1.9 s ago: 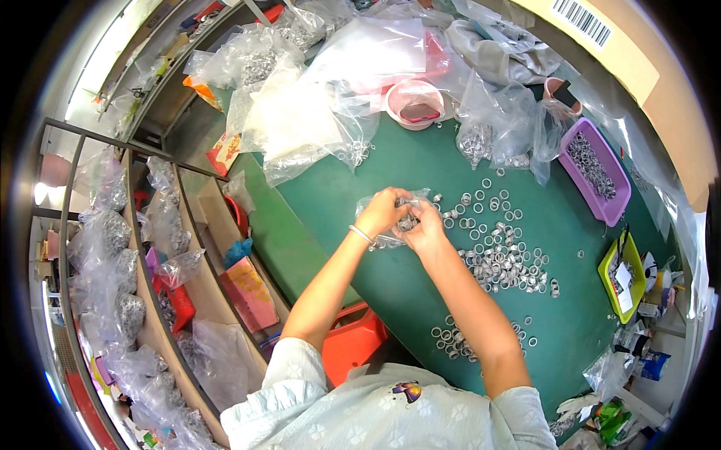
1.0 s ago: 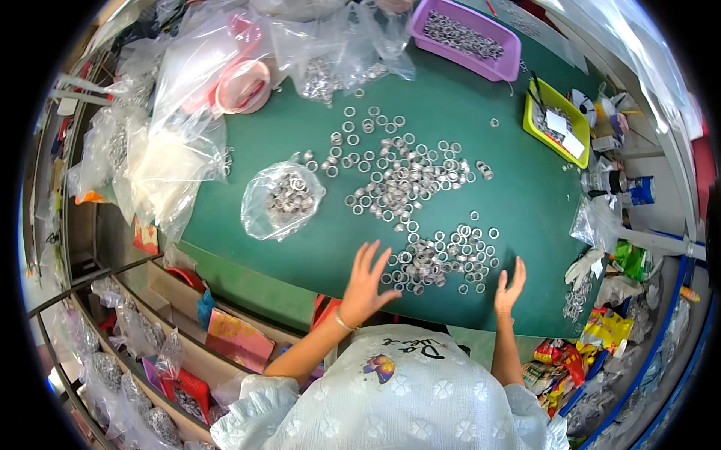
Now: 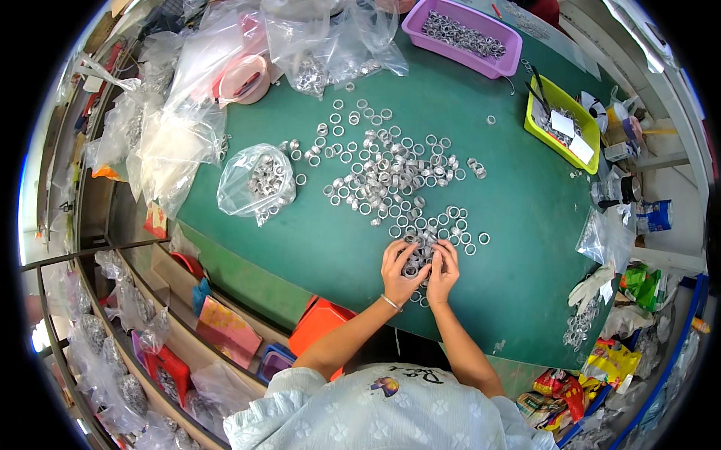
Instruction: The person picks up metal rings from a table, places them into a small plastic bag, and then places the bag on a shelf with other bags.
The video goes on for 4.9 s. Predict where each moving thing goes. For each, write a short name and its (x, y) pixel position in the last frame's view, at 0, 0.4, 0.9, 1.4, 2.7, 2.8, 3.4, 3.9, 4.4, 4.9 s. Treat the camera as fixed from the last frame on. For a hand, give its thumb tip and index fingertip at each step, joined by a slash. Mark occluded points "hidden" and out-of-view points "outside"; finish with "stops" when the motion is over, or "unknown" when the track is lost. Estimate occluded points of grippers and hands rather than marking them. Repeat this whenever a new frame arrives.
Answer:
handful of metal rings: (419, 258) (418, 251) (409, 238) (289, 162) hidden hidden hidden hidden hidden hidden
handful of metal rings: hidden hidden hidden (432, 235) (429, 240) (426, 244) (423, 242) (414, 242) (332, 210) (286, 192)
left hand: (425, 265)/(415, 245) (423, 252)/(413, 240) (410, 236)/(399, 227) (277, 160)/(269, 158) (434, 285)/(415, 246) (435, 271)/(409, 234) (433, 246)/(417, 228) (427, 244)/(410, 228) (349, 209)/(325, 194) (284, 205)/(273, 188)
right hand: (436, 253)/(434, 247) (435, 244)/(433, 240) (424, 227)/(420, 221) (291, 151)/(288, 149) (447, 230)/(451, 211) (441, 236)/(443, 220) (439, 233)/(432, 223) (431, 237)/(423, 224) (353, 202)/(340, 186) (318, 191)/(313, 187)

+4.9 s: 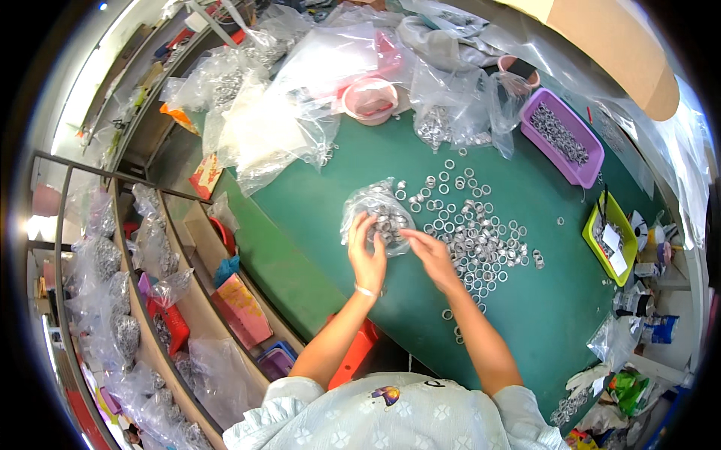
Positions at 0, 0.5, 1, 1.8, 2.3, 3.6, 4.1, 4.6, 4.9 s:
handful of metal rings: (479, 242) (479, 242) (474, 251) (460, 253) (374, 224) hidden hidden hidden hidden
left hand: (380, 238)/(378, 220) (470, 280)/(446, 240) (476, 269)/(465, 245) (477, 257)/(472, 246) (385, 219)/(384, 210) (339, 205)/(349, 222) (347, 210)/(351, 229) (314, 161)/(302, 168) (284, 142)/(286, 139)
right hand: (416, 238)/(409, 230) (505, 238)/(511, 229) (480, 249)/(485, 237) (485, 253)/(480, 248) (400, 217)/(392, 210) (416, 209)/(414, 226) (412, 209)/(415, 226) (424, 220)/(426, 238) (431, 223)/(431, 240)

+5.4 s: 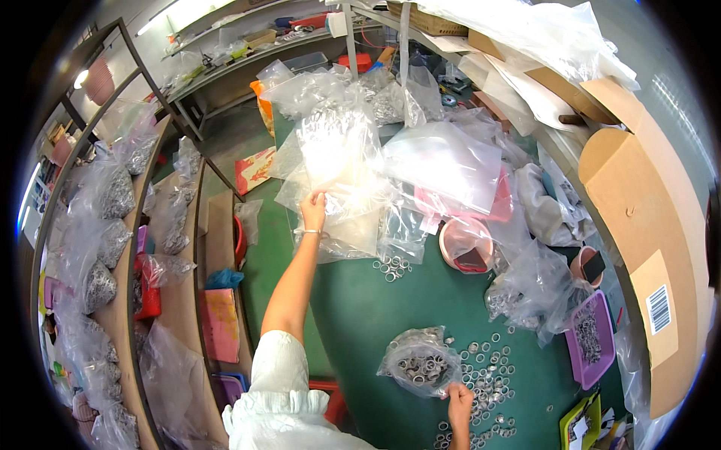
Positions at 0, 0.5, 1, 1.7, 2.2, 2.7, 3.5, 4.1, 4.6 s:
bunch of empty clear plastic bags: (338, 163) (344, 195) stops
handful of metal rings: hidden hidden (455, 448) (455, 448) outside outside outside (447, 426) (423, 364)
left hand: (322, 195)/(324, 193) (375, 242)/(374, 225) (418, 419)/(432, 408) outside/(439, 445) (440, 449)/(445, 432) (443, 449)/(458, 437) (443, 445)/(448, 439) (446, 413)/(447, 406) (415, 355)/(424, 346)
right hand: (453, 384)/(445, 394) (454, 397)/(451, 395) (481, 444)/(502, 440) (461, 437)/(476, 425) (453, 448)/(465, 442) (453, 440)/(461, 434) outside/(464, 441) (448, 439)/(460, 426) (428, 400)/(445, 386)

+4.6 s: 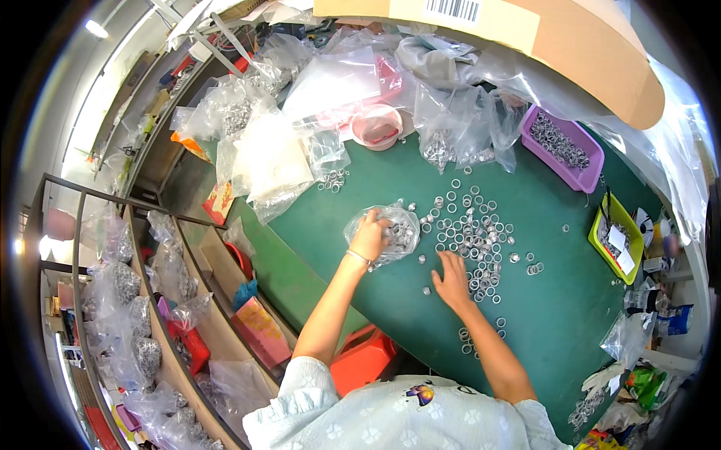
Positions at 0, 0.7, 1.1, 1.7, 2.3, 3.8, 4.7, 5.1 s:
handful of metal rings: hidden hidden hidden hidden (480, 243) (474, 260) hidden hidden
left hand: (387, 235)/(389, 223) (382, 239)/(359, 222) (366, 208)/(365, 208) (368, 233)/(361, 236) (355, 235)/(346, 235) (484, 262)/(479, 244) (469, 328)/(470, 285) (476, 316)/(489, 283)
right hand: (435, 275)/(440, 253) (434, 311)/(437, 297) (432, 272)/(439, 276) (424, 231)/(430, 242) (433, 241)/(433, 249) (485, 242)/(475, 240) (495, 262)/(497, 245) (483, 324)/(490, 295)

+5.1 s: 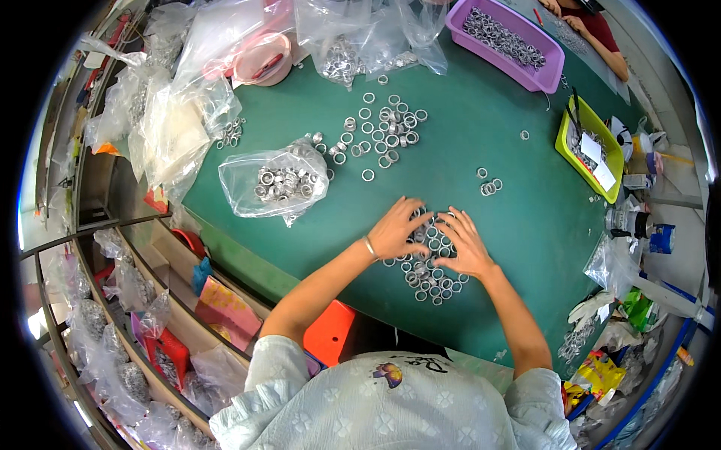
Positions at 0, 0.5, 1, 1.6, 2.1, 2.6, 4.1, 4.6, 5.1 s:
small handful of metal rings: hidden (410, 242) (411, 235) (391, 219) (286, 192) hidden hidden hidden hidden
small handful of metal rings: hidden (449, 257) (454, 248) (461, 243) (434, 238) (296, 176) hidden hidden hidden
small handful of metal rings: hidden hidden hidden hidden hidden hidden (379, 229) (372, 219) (274, 171)
small handful of metal rings: hidden hidden hidden hidden hidden hidden (439, 233) (443, 224) (351, 208)
left hand: (424, 254)/(432, 212) (403, 274)/(422, 249) (412, 248)/(417, 235) (399, 221)/(395, 216) (307, 190)/(304, 187) (264, 182)/(267, 166) (392, 238)/(391, 230) (376, 222)/(377, 216) (281, 173)/(279, 166)
right hand: (436, 262)/(437, 225) (446, 266)/(443, 244) (447, 255)/(448, 243) (458, 245)/(455, 237) (423, 213)/(425, 208) (298, 159)/(292, 160) (432, 242)/(433, 229) (443, 239)/(438, 227) (343, 189)/(338, 184)

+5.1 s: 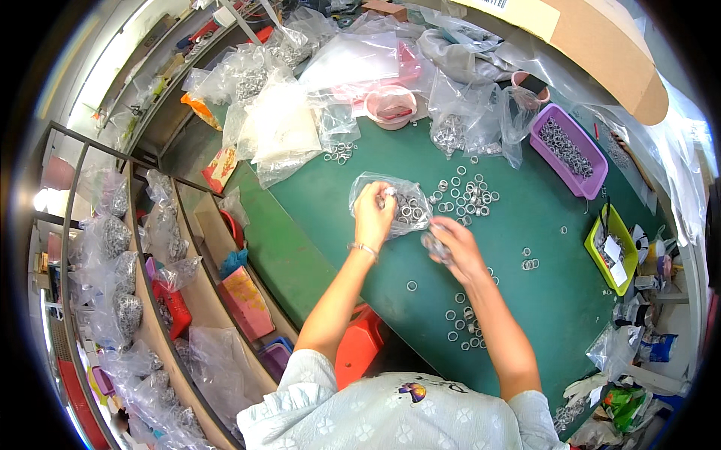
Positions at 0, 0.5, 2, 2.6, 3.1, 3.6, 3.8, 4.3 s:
small handful of metal rings: (530, 262) (530, 262) (505, 273) (492, 269) (441, 214) (405, 187) hidden hidden
small cluster of metal rings: hidden hidden hidden (476, 198) (483, 201) (473, 229) (472, 236) (469, 242)
left hand: (392, 200)/(391, 194) (400, 254)/(401, 246) (490, 260)/(502, 270) (489, 256)/(498, 257) (431, 230)/(436, 223) (394, 219)/(400, 207) (444, 263)/(451, 247) (452, 246)/(458, 227)
right hand: (436, 229)/(431, 224) (465, 253)/(459, 240) (491, 271)/(498, 265) (527, 240)/(529, 234) (476, 223)/(487, 190) (467, 238)/(474, 221) (469, 244)/(474, 226) (464, 251)/(469, 237)

